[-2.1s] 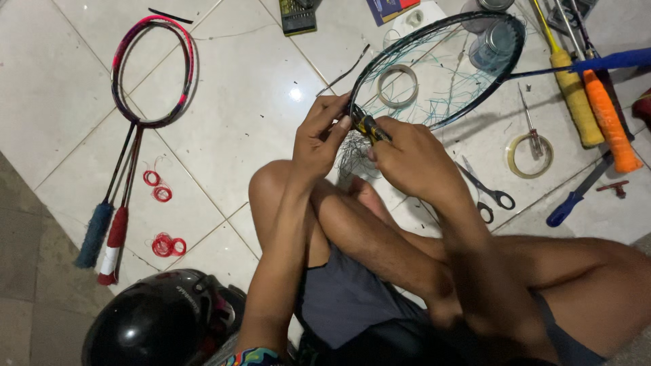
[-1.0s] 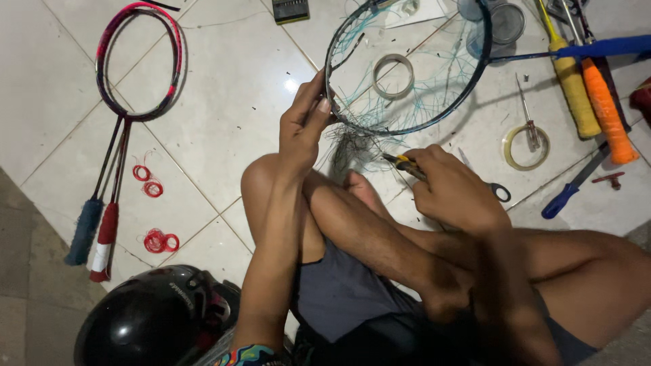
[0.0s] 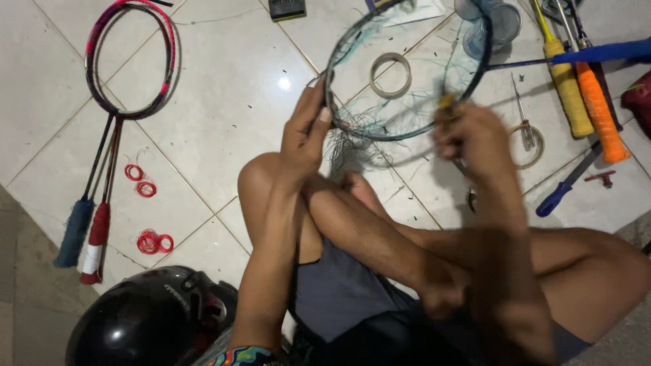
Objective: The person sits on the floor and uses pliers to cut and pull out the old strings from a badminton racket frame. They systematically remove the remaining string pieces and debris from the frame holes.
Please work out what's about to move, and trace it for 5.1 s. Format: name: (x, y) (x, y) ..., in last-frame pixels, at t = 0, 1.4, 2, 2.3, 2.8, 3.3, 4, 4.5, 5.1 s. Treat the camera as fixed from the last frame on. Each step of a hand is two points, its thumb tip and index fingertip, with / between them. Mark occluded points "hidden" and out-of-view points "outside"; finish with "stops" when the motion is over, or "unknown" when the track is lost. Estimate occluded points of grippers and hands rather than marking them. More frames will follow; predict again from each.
dark badminton racket with blue grip: (484, 68) (481, 66) (476, 65) (462, 58) (466, 56) (475, 56) (470, 63) stops
yellow and black cutting pliers: (448, 110) (398, 149) (424, 126) (457, 129) (433, 165) (428, 180) (473, 116) (460, 116) (462, 106)
left hand: (327, 111)/(326, 72) (316, 109)/(315, 73) (317, 106)/(313, 70) (309, 91)/(302, 63) (311, 89)/(301, 62) (326, 101)/(305, 60) (309, 108)/(291, 63) stops
right hand: (448, 131)/(442, 120) (415, 172)/(401, 136) (430, 155)/(412, 133) (457, 156)/(448, 143) (436, 177)/(432, 165) (434, 192)/(424, 179) (485, 139)/(485, 104) (472, 138)/(472, 99) (475, 127)/(481, 97)

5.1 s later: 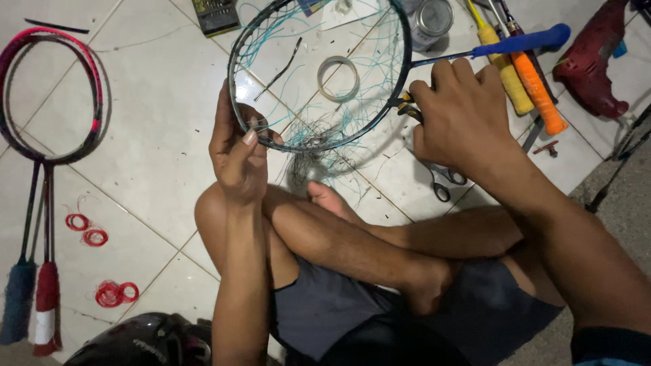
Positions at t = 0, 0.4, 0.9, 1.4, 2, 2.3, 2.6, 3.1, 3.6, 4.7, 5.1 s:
dark badminton racket with blue grip: (408, 64) (412, 65) (417, 69) (418, 59) (417, 60) (424, 63) (424, 65) (426, 68) (426, 67) (408, 64) (409, 68)
yellow and black cutting pliers: (409, 106) (437, 74) (440, 49) (382, 137) (430, 130) (461, 66) (462, 74) (451, 68) (431, 81) (383, 162) (374, 170)
left hand: (253, 134)/(227, 88) (255, 139)/(229, 92) (256, 145)/(234, 102) (266, 117)/(241, 78) (261, 117)/(239, 80) (266, 127)/(244, 88) (266, 128)/(245, 88) (271, 136)/(250, 94) (272, 136)/(250, 94) (247, 118)/(244, 79) (259, 123)/(245, 83)
right hand: (425, 125)/(426, 95) (449, 97)/(425, 94) (443, 74)/(438, 79) (388, 153)/(372, 131) (436, 149)/(413, 127) (465, 75)/(453, 91) (444, 90)/(466, 77) (444, 89)/(425, 90) (426, 101)/(419, 89) (406, 177)/(400, 153) (395, 181)/(388, 155)

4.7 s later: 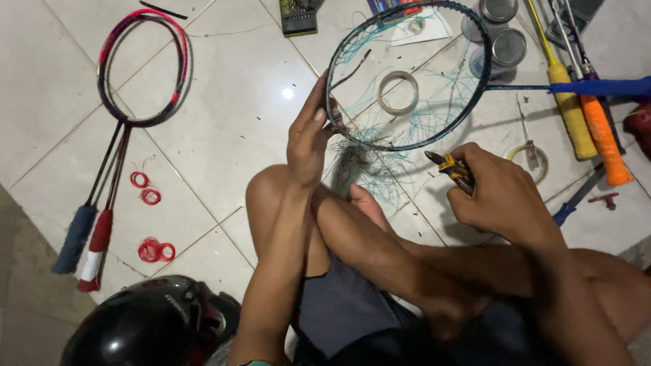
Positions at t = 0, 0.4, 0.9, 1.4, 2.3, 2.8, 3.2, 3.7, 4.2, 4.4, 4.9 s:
dark badminton racket with blue grip: (485, 86) (487, 90) (497, 90) (501, 91) (507, 151) (470, 161) (483, 159) (505, 156) (494, 160) (499, 165) (522, 142)
yellow and black cutting pliers: (453, 169) (443, 174) (509, 154) (541, 167) stops
left hand: (323, 111)/(325, 77) (333, 117)/(327, 80) (340, 116)/(327, 84) (315, 117)/(307, 85) (477, 142)/(474, 137) (460, 151)/(456, 154) (455, 152)/(454, 156) (474, 170)/(480, 170) (473, 171)/(474, 175) (482, 188)/(478, 193) (430, 195)/(432, 197)
right hand: (459, 193)/(457, 170) (448, 195)/(445, 169) (488, 167)/(507, 148) (499, 114)/(547, 70) (521, 177)/(518, 163) (485, 178)/(478, 169) (498, 176)/(492, 165) (517, 176)/(512, 165) (508, 181)/(504, 163) (507, 174)/(493, 163) (507, 147)/(506, 151)

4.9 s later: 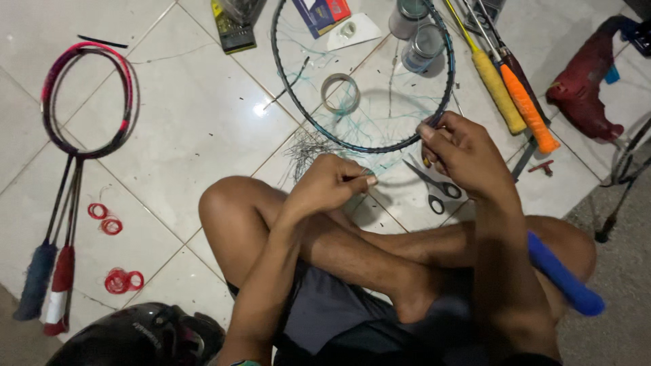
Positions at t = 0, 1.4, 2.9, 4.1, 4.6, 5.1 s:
dark badminton racket with blue grip: (434, 122) (469, 125) (433, 72) (396, 80) (387, 83) (373, 76)
yellow and black cutting pliers: (426, 158) (426, 158) (426, 158) (416, 118) (398, 119) (425, 155)
left hand: (367, 183)/(370, 185) (385, 170)/(391, 179) (268, 132)/(300, 110) (252, 132)/(254, 97) (257, 135)/(259, 101) (240, 117)/(244, 89)
right hand: (422, 128)/(423, 132) (457, 133)/(449, 134) (422, 80)/(442, 86) (433, 138)/(438, 116) (419, 133)/(423, 120) (437, 176)/(410, 167)

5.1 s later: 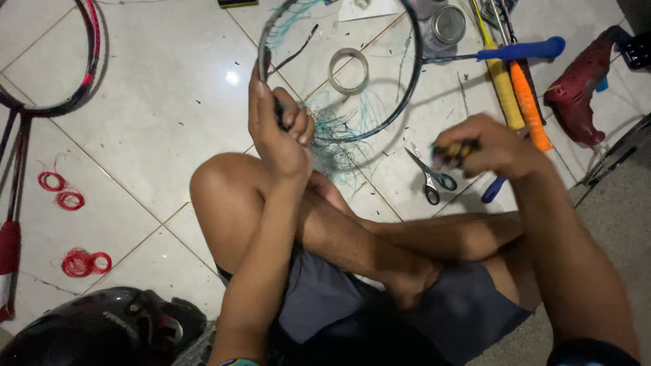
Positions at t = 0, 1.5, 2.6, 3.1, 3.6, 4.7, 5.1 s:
dark badminton racket with blue grip: (419, 60) (497, 154) (498, 153) (508, 150) (499, 153) (522, 151) (502, 154)
yellow and black cutting pliers: (456, 153) (437, 176) stops
left hand: (260, 90)/(264, 56) (310, 97)/(307, 64) (394, 143)/(395, 151) (323, 171)/(316, 163) (406, 158)/(409, 167) (380, 146)/(363, 109) (380, 126)/(382, 129)
right hand: (464, 175)/(435, 162) (488, 164)/(488, 169) (490, 160)/(494, 171) (495, 158)/(494, 168) (489, 162)/(481, 160) (506, 160)/(513, 175) (489, 162)/(490, 168)

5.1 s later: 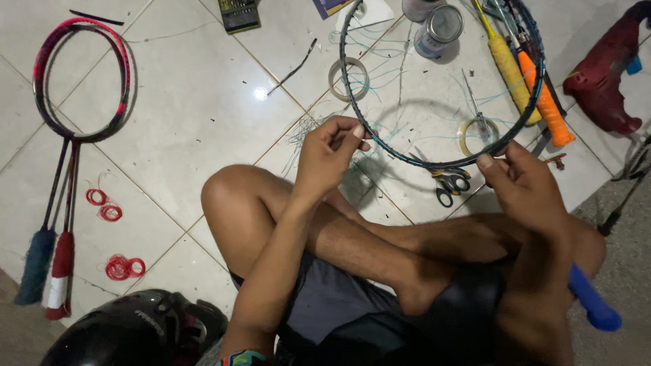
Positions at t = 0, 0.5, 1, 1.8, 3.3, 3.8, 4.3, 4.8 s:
dark badminton racket with blue grip: (495, 148) (499, 146) (520, 152) (520, 146) (537, 154) (510, 162) (506, 164) (535, 161)
left hand: (361, 129)/(364, 132) (374, 153)/(375, 154) (327, 160)/(311, 162) (351, 123)/(350, 124) (318, 131)/(304, 128) (333, 117)/(336, 111) (324, 119)/(328, 121) (258, 114)/(263, 112)
right hand: (482, 158)/(486, 163) (486, 157)/(484, 155) (504, 166)/(516, 179) (502, 148)/(523, 183) (523, 158)/(538, 191) (498, 165)/(520, 196) (494, 169)/(523, 200) (523, 166)/(536, 196)

